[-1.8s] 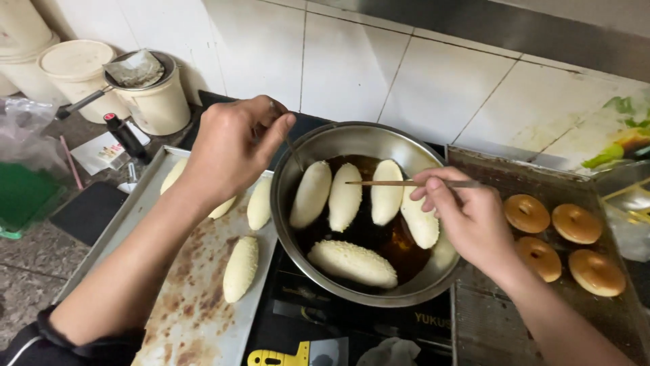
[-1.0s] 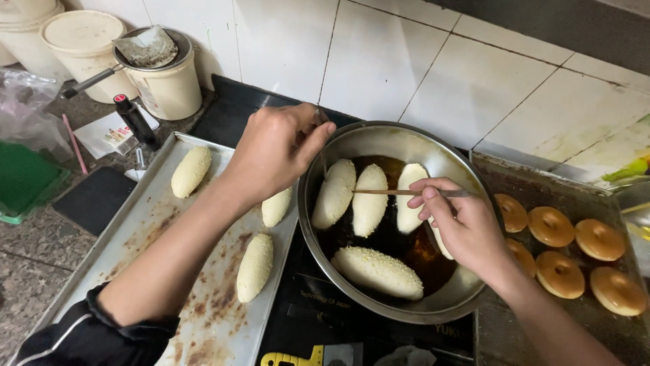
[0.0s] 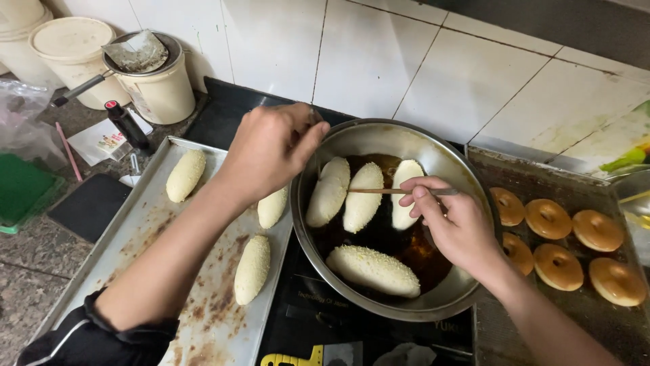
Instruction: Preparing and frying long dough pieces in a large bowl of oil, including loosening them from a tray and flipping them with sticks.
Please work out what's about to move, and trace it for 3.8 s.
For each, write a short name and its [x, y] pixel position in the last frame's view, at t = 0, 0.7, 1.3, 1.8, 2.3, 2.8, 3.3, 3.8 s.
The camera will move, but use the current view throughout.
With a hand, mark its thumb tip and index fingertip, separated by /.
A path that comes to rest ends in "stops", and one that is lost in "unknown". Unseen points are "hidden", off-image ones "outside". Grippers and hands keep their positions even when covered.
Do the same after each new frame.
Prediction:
wooden chopstick: [316, 153] [362, 156] [362, 156] [360, 153] [362, 153] [364, 154] [366, 154] [402, 153]
wooden chopstick: [402, 191] [450, 198] [449, 196] [443, 195] [445, 192] [446, 192] [449, 192] [499, 197]
left hand: [321, 136]/[314, 141] [365, 141]/[351, 154] [365, 138]/[350, 152] [365, 136]/[353, 149] [366, 133]/[356, 143] [370, 138]/[360, 146] [373, 135]/[360, 146] [409, 135]/[390, 151]
right hand: [421, 191]/[404, 191] [471, 191]/[449, 207] [468, 193]/[447, 197] [459, 192]/[439, 193] [468, 192]/[447, 191] [466, 192]/[444, 191] [466, 192]/[446, 191] [527, 199]/[503, 210]

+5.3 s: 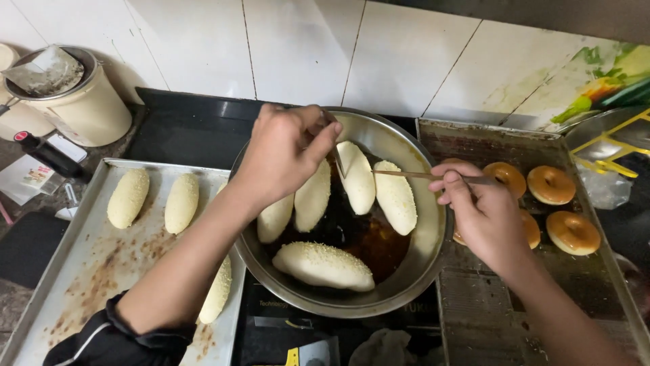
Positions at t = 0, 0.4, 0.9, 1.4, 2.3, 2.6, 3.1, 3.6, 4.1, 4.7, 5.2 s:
wooden chopstick: [335, 150] [326, 151] [290, 238] [308, 270] [309, 266] [310, 267] [234, 186] [217, 190] [237, 202] [265, 196] [293, 194]
wooden chopstick: [435, 177] [439, 179] [413, 239] [412, 251] [411, 246] [421, 237] [414, 207] [339, 201] [337, 197] [395, 171] [398, 183]
long pale dough piece: [312, 195] [312, 195] [312, 195] [312, 195] [312, 195] [312, 195] [312, 195] [312, 195] [312, 195] [328, 195] [329, 194]
long pale dough piece: [355, 178] [357, 182] [363, 200] stops
left hand: [338, 131]/[329, 140] [322, 130]/[311, 146] [293, 225]/[292, 236] [323, 260]/[285, 287] [319, 252]/[289, 285] [321, 248]/[293, 277] [230, 175]/[219, 193] [235, 201]/[232, 206] [238, 199]/[233, 209] [266, 195]/[267, 190] [289, 195]/[294, 189]
right hand: [452, 170]/[432, 175] [458, 178]/[437, 178] [438, 235]/[413, 237] [429, 248]/[406, 250] [431, 242]/[407, 247] [444, 233]/[417, 236] [432, 214]/[414, 198] [352, 201]/[337, 203] [351, 196]/[337, 197] [413, 175]/[394, 171] [416, 186]/[397, 182]

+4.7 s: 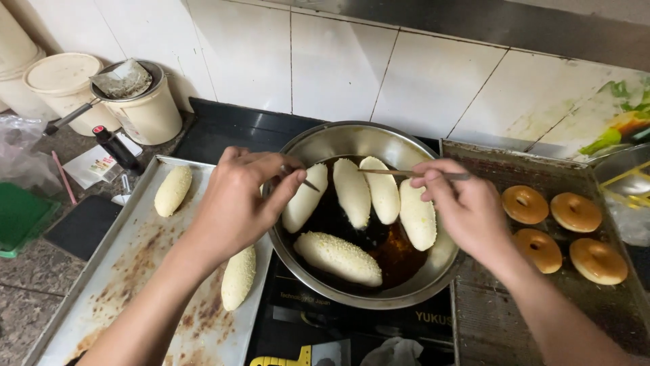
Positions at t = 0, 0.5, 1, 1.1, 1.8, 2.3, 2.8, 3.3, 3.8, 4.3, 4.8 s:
wooden chopstick: [301, 179] [322, 185] [319, 185] [319, 181] [345, 172] [369, 187] [372, 175] [396, 187] [395, 201] [405, 211] [413, 199]
wooden chopstick: [413, 173] [416, 184] [408, 195] [407, 193] [449, 172] [440, 186] [440, 182] [479, 189] [503, 205] [492, 219] [492, 214]
long pale dough piece: [351, 193] [353, 188] [350, 192] [350, 191] [370, 196] stops
long pale dough piece: [417, 213] [417, 213] [417, 213] [417, 213] [417, 213] [417, 213] [417, 213] [454, 206] [453, 214] [438, 219] [432, 210]
left hand: [302, 177]/[303, 174] [319, 185]/[323, 181] [319, 185]/[324, 182] [317, 181]/[322, 176] [340, 170]/[346, 166] [366, 183]/[372, 181] [365, 175]/[374, 167] [386, 195]/[397, 190] [397, 203]/[395, 198] [398, 210]/[406, 207] [402, 202]/[413, 198]
right hand: [429, 176]/[413, 173] [432, 187]/[415, 184] [421, 191]/[406, 191] [420, 190]/[406, 191] [467, 171]/[450, 170] [448, 186]/[434, 187] [452, 183]/[436, 183] [497, 191]/[476, 188] [526, 207]/[501, 202] [509, 216]/[489, 217] [506, 210]/[489, 211]

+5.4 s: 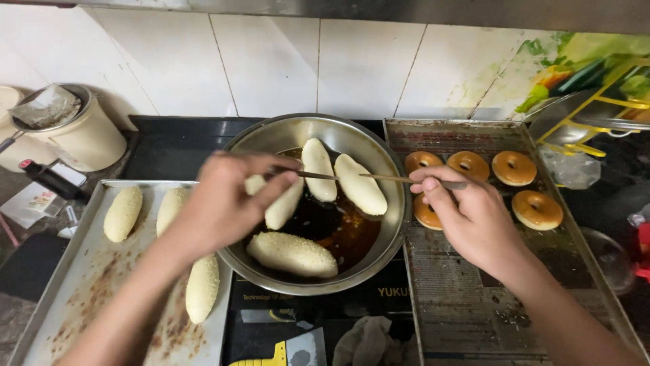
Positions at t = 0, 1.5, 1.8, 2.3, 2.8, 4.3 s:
wooden chopstick: [304, 174] [244, 218] [251, 214] [250, 222] [263, 251] [191, 198]
wooden chopstick: [412, 180] [351, 224] [350, 230] [352, 231] [363, 220] [310, 185]
long pale dough piece: [255, 185] [255, 185] [255, 185] [255, 185] [255, 185] [231, 203]
long pale dough piece: [292, 254] [301, 251] [303, 250] [304, 258] [300, 261] [322, 254]
left hand: [289, 179]/[299, 175] [235, 216]/[246, 212] [249, 209]/[256, 210] [243, 218]/[253, 214] [258, 249]/[268, 248] [179, 199]/[185, 197]
right hand: [428, 180]/[409, 177] [363, 221]/[349, 224] [360, 229]/[347, 228] [364, 226]/[351, 229] [377, 218]/[361, 218] [323, 185]/[313, 183]

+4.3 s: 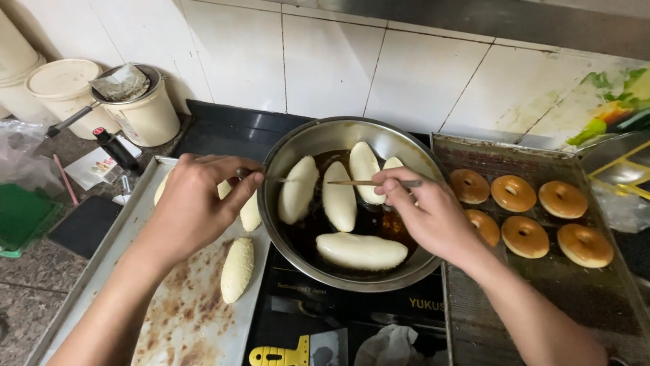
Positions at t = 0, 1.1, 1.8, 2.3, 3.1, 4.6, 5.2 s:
wooden chopstick: [270, 178] [312, 172] [364, 147] [334, 125] [332, 129] [319, 156] [320, 159]
wooden chopstick: [374, 183] [352, 187] [364, 184] [360, 185] [359, 184] [413, 188] [394, 190]
long pale dough piece: [298, 189] [300, 195] [300, 214] [303, 193] stops
long pale dough piece: [339, 197] [339, 197] [339, 197] [339, 197] [339, 197] [352, 190] [347, 189]
left hand: [262, 177]/[264, 177] [324, 143]/[304, 158] [366, 160]/[347, 162] [352, 110]/[335, 114] [355, 102]/[338, 104] [316, 139]/[308, 150] [321, 145]/[311, 156]
right hand: [389, 184]/[375, 181] [364, 179]/[349, 186] [373, 177]/[356, 185] [378, 177]/[359, 183] [375, 177]/[357, 184] [435, 183]/[415, 185] [410, 182]/[394, 187]

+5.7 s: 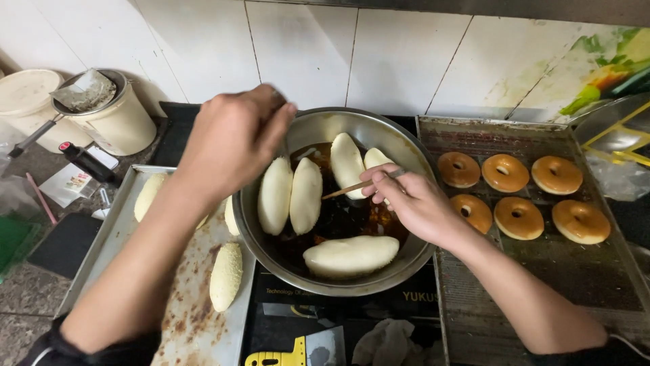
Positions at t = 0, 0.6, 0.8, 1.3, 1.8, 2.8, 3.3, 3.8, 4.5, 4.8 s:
wooden chopstick: [284, 137] [341, 123] [340, 122] [324, 119] [310, 150] [329, 141] [280, 124] [254, 198] [171, 185] [206, 215]
wooden chopstick: [364, 184] [367, 184] [367, 183] [369, 185] [373, 186] [448, 174] [446, 176] [386, 202] [393, 191] [396, 211]
left hand: [291, 115]/[281, 125] [366, 89]/[346, 95] [366, 88]/[346, 92] [342, 82]/[325, 98] [317, 121]/[308, 131] [325, 134]/[326, 144] [280, 124]/[284, 124] [253, 185]/[247, 197] [182, 190]/[196, 168] [217, 209]/[224, 197]
right hand: [379, 176]/[362, 182] [381, 175]/[364, 183] [382, 175]/[363, 182] [385, 177]/[368, 184] [390, 179]/[374, 182] [473, 174]/[450, 182] [469, 180]/[445, 176] [408, 209]/[388, 197] [416, 204]/[396, 200] [396, 210]/[383, 197]

